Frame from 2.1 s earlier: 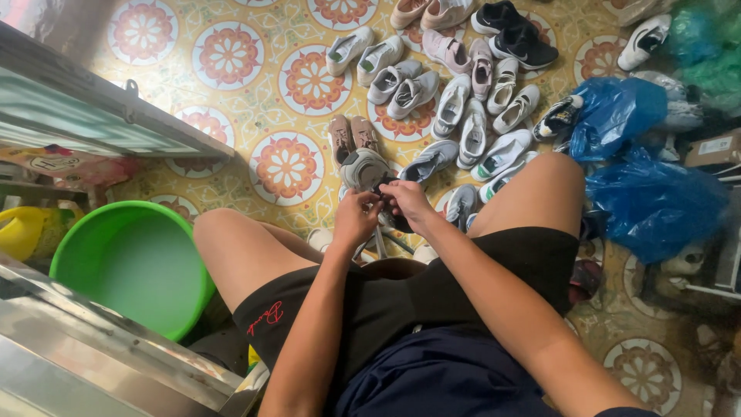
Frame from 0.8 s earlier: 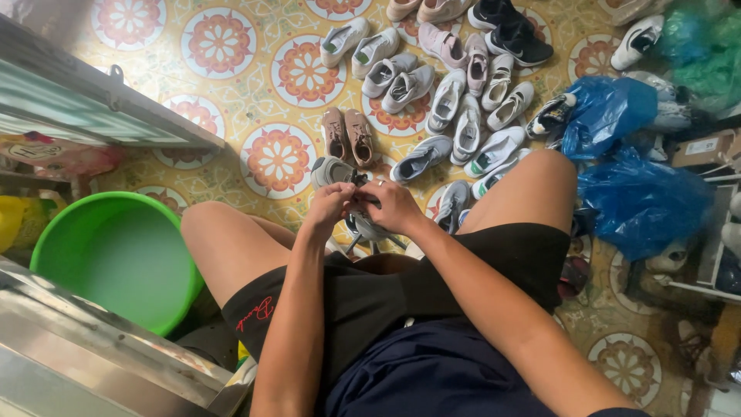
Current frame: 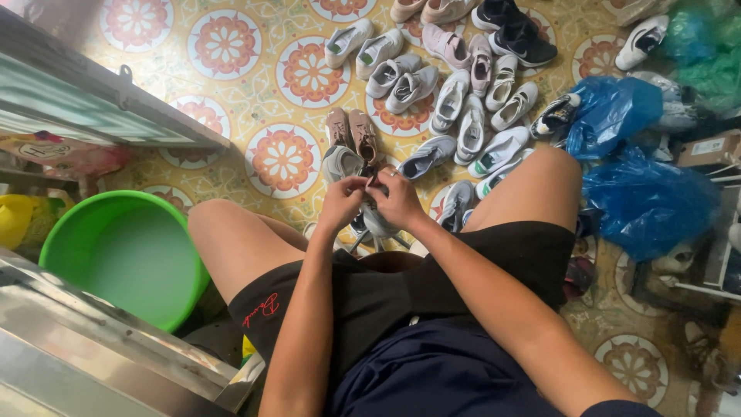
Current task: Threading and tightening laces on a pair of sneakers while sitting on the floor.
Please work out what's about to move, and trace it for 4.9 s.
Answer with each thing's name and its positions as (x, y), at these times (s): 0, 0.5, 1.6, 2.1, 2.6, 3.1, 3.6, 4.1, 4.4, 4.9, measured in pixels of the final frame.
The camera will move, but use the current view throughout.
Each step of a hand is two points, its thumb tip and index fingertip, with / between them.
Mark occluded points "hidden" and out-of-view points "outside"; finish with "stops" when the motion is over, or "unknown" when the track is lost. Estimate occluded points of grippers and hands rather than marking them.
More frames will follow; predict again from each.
grey sneaker: (361, 191) (365, 177) (371, 188) (366, 180) (365, 183) (368, 183) (371, 180) (371, 194) (372, 196) (382, 197)
dark shoelace: (368, 181) (371, 177) (370, 179) (363, 180) (371, 170) (379, 160) (383, 160) (380, 168) (381, 174) (390, 166)
left hand: (361, 192)/(370, 182) (381, 200)/(372, 186) (360, 180)/(366, 186) (352, 176)/(359, 182) (362, 182)/(364, 176) (373, 195)/(369, 175) (376, 195)/(375, 185) (378, 204)/(375, 196) (379, 203)/(373, 197) (385, 204)/(378, 197)
right hand: (369, 190)/(371, 188) (368, 181)/(373, 184) (376, 168)/(380, 172) (364, 194)/(365, 184) (371, 187)/(372, 185) (374, 187)/(375, 186) (377, 192)/(376, 189) (382, 193)/(384, 194) (385, 189)/(387, 191) (396, 173)/(402, 184)

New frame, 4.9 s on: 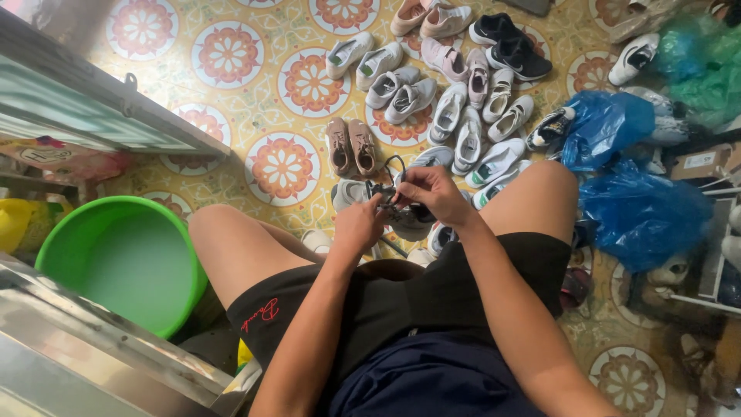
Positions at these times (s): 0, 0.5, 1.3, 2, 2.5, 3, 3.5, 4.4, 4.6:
grey sneaker: (382, 206) (379, 199) (370, 201) (370, 190) (367, 187) (368, 184) (373, 189) (372, 193) (377, 200)
dark shoelace: (391, 176) (399, 175) (408, 147) (368, 190) (367, 192) (370, 189) (373, 187) (413, 140) (375, 196)
left hand: (385, 213)/(379, 206) (386, 211)/(376, 206) (377, 209)/(367, 208) (374, 203)/(368, 202) (368, 203)/(362, 199) (371, 200)/(364, 195) (377, 205)/(372, 199) (380, 205)/(369, 200) (383, 212)/(374, 206)
right hand: (397, 183)/(403, 194) (414, 185)/(414, 196) (396, 162)/(403, 154) (375, 202)/(374, 196) (373, 202)/(372, 201) (380, 206)/(377, 204) (383, 204)/(381, 205) (453, 138)/(448, 139) (448, 146)/(467, 140)

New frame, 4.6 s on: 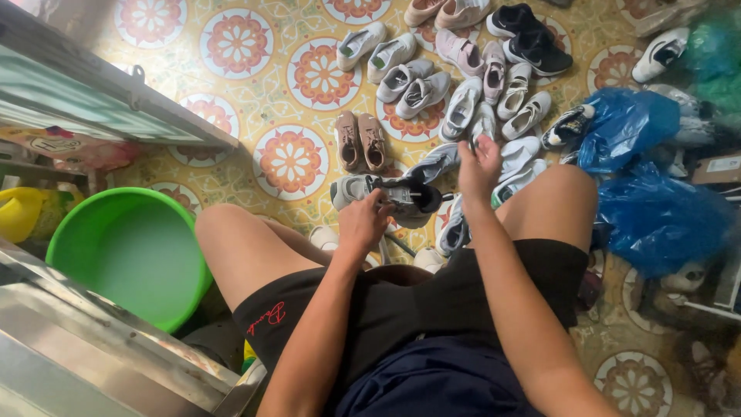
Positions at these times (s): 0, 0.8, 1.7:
right hand: (460, 142)/(480, 137) (383, 185)/(379, 187) (383, 185)/(387, 182)

